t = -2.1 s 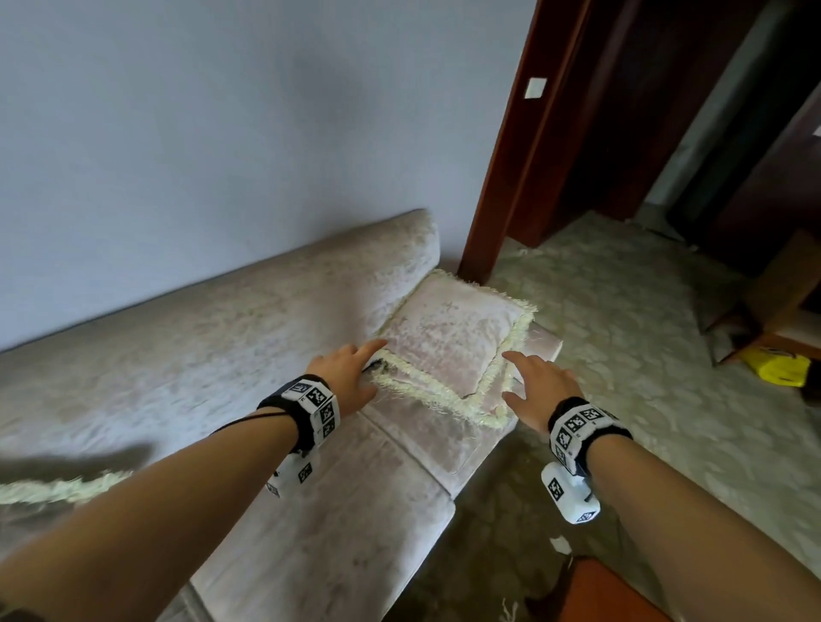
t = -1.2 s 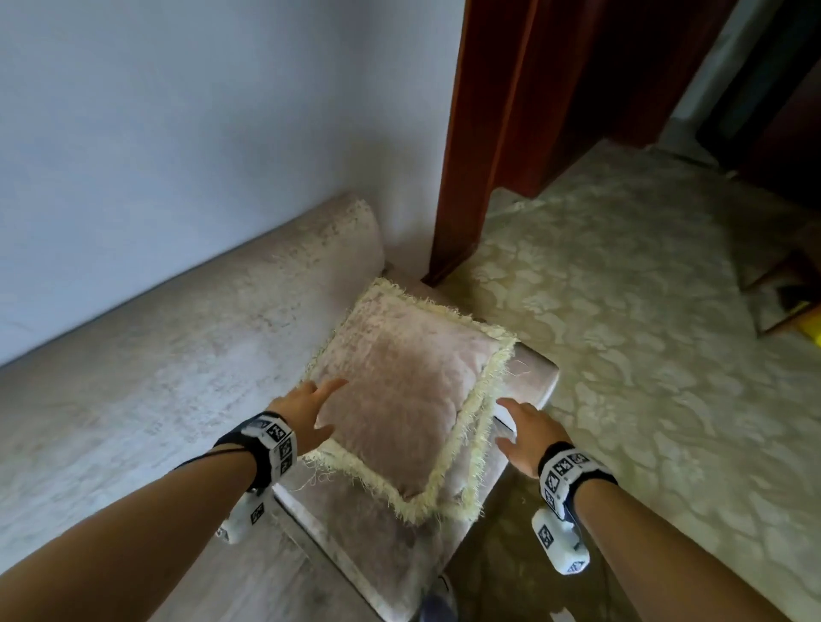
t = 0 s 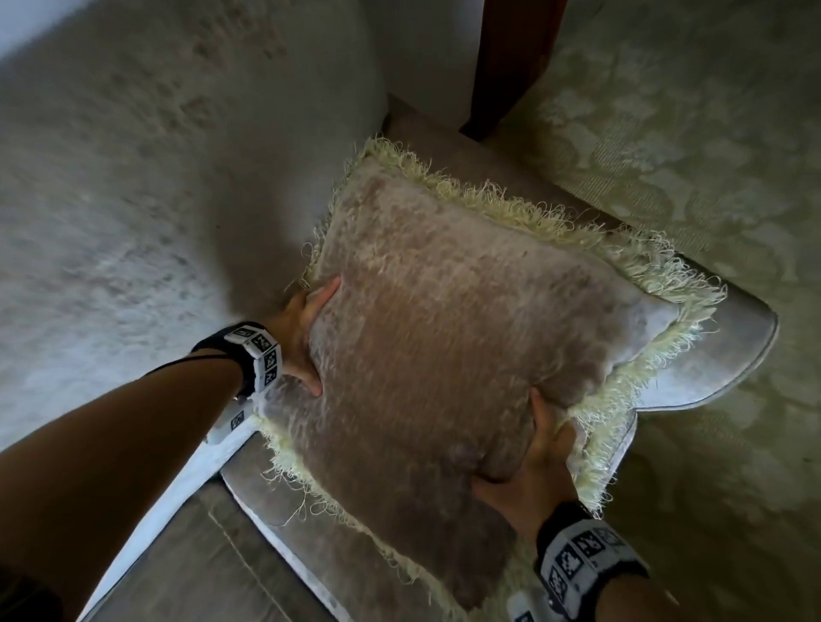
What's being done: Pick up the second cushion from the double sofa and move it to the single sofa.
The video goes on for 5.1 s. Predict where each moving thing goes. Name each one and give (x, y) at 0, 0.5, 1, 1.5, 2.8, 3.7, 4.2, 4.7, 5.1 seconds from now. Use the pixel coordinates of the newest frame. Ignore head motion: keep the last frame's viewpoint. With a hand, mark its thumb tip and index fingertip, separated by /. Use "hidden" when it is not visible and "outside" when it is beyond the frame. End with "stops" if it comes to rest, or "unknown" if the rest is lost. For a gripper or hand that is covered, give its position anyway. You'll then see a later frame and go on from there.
beige velvet cushion with yellow fringe: (455, 365) (447, 379) (167, 514) outside outside outside outside outside outside
left hand: (320, 397)/(340, 275) (301, 430)/(313, 294) outside unknown
right hand: (472, 485)/(533, 389) (484, 513)/(536, 427) outside/(307, 500) unknown

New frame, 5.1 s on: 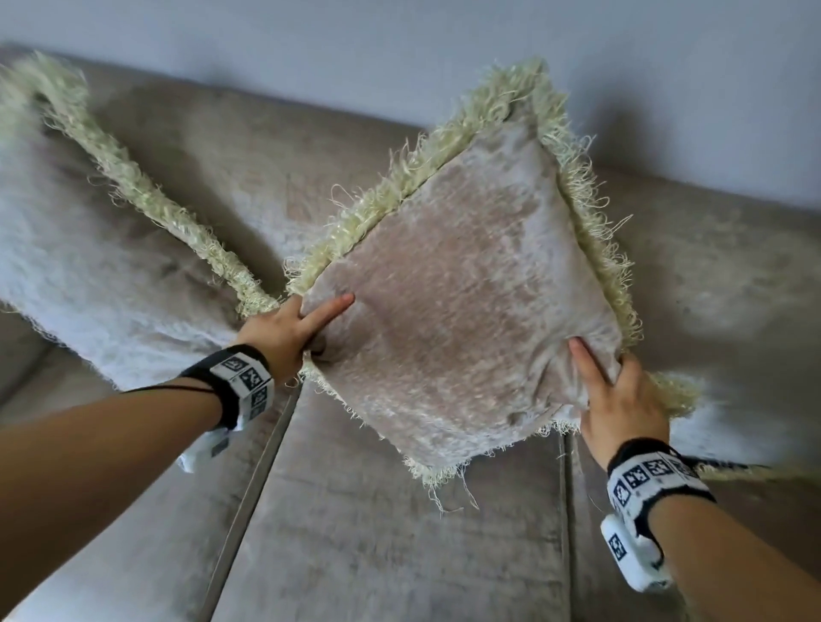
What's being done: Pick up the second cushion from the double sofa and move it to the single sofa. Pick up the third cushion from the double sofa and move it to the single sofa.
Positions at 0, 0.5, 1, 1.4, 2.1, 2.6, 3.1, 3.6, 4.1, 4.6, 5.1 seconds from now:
beige velvet cushion with yellow fringe: (468, 289) (464, 324) (462, 320) (464, 319) (458, 337) (425, 328) stops
beige velvet cushion with yellow fringe: (770, 532) (770, 532) (770, 532) (770, 532) (770, 532) (770, 532) (770, 532) (770, 532) (770, 532) outside (761, 611)
left hand: (298, 346)/(347, 295) (316, 360)/(370, 321) (339, 384)/(360, 315) (351, 376)/(377, 306) (339, 379)/(370, 311) (539, 401)/(562, 324) outside outside outside outside (786, 570)/outside
right hand: (585, 434)/(574, 341) (579, 446)/(552, 368) (552, 446)/(564, 373) (543, 434)/(548, 363) (558, 448)/(571, 376) outside outside outside outside outside outside

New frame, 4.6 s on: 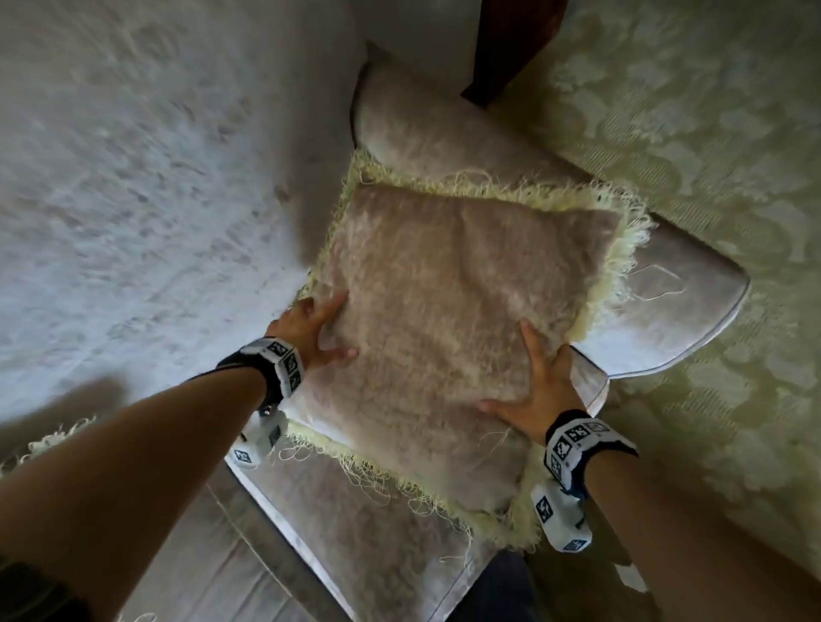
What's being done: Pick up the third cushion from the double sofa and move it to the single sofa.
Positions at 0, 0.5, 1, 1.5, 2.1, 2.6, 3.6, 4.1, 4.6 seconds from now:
beige velvet cushion with yellow fringe: (449, 340) (447, 332) (432, 339) (268, 228) (237, 275) (244, 281) (220, 298) (221, 308) (228, 292)
left hand: (359, 352)/(345, 290) (357, 351)/(341, 267) (336, 377)/(311, 280) (189, 403)/(61, 331) (229, 415)/(124, 401) (243, 408)/(144, 400) (273, 451)/(162, 444) (278, 426)/(170, 430) (241, 473)/(123, 431)
right hand: (479, 406)/(525, 320) (480, 396)/(524, 321) (491, 397)/(506, 323) (396, 275)/(342, 187) (345, 275)/(286, 226) (352, 277)/(298, 227) (275, 233)/(143, 185) (269, 243)/(149, 192) (328, 222)/(259, 159)

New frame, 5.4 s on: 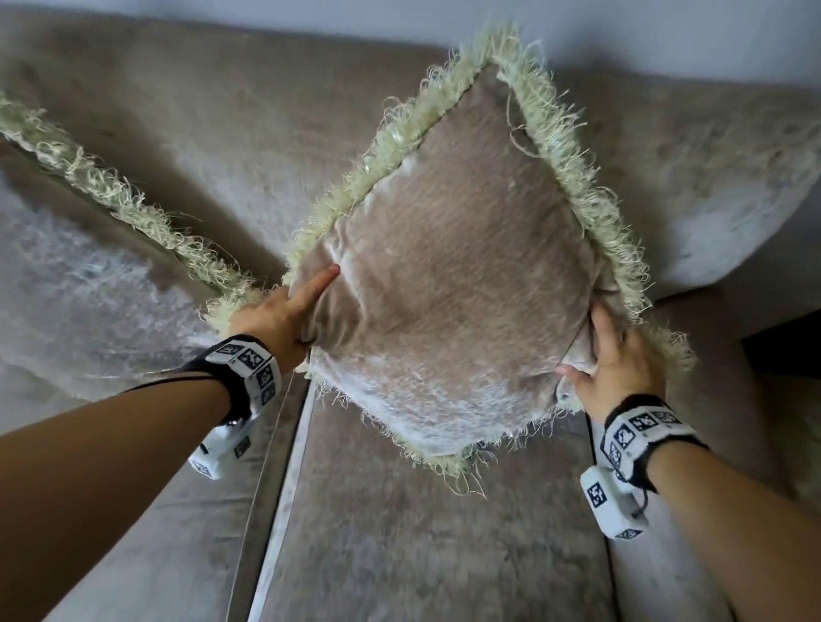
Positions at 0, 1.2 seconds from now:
beige velvet cushion with yellow fringe: (462, 276) (475, 266)
left hand: (315, 337)/(329, 265) (338, 343)/(350, 275)
right hand: (560, 379)/(587, 307) (576, 366)/(604, 296)

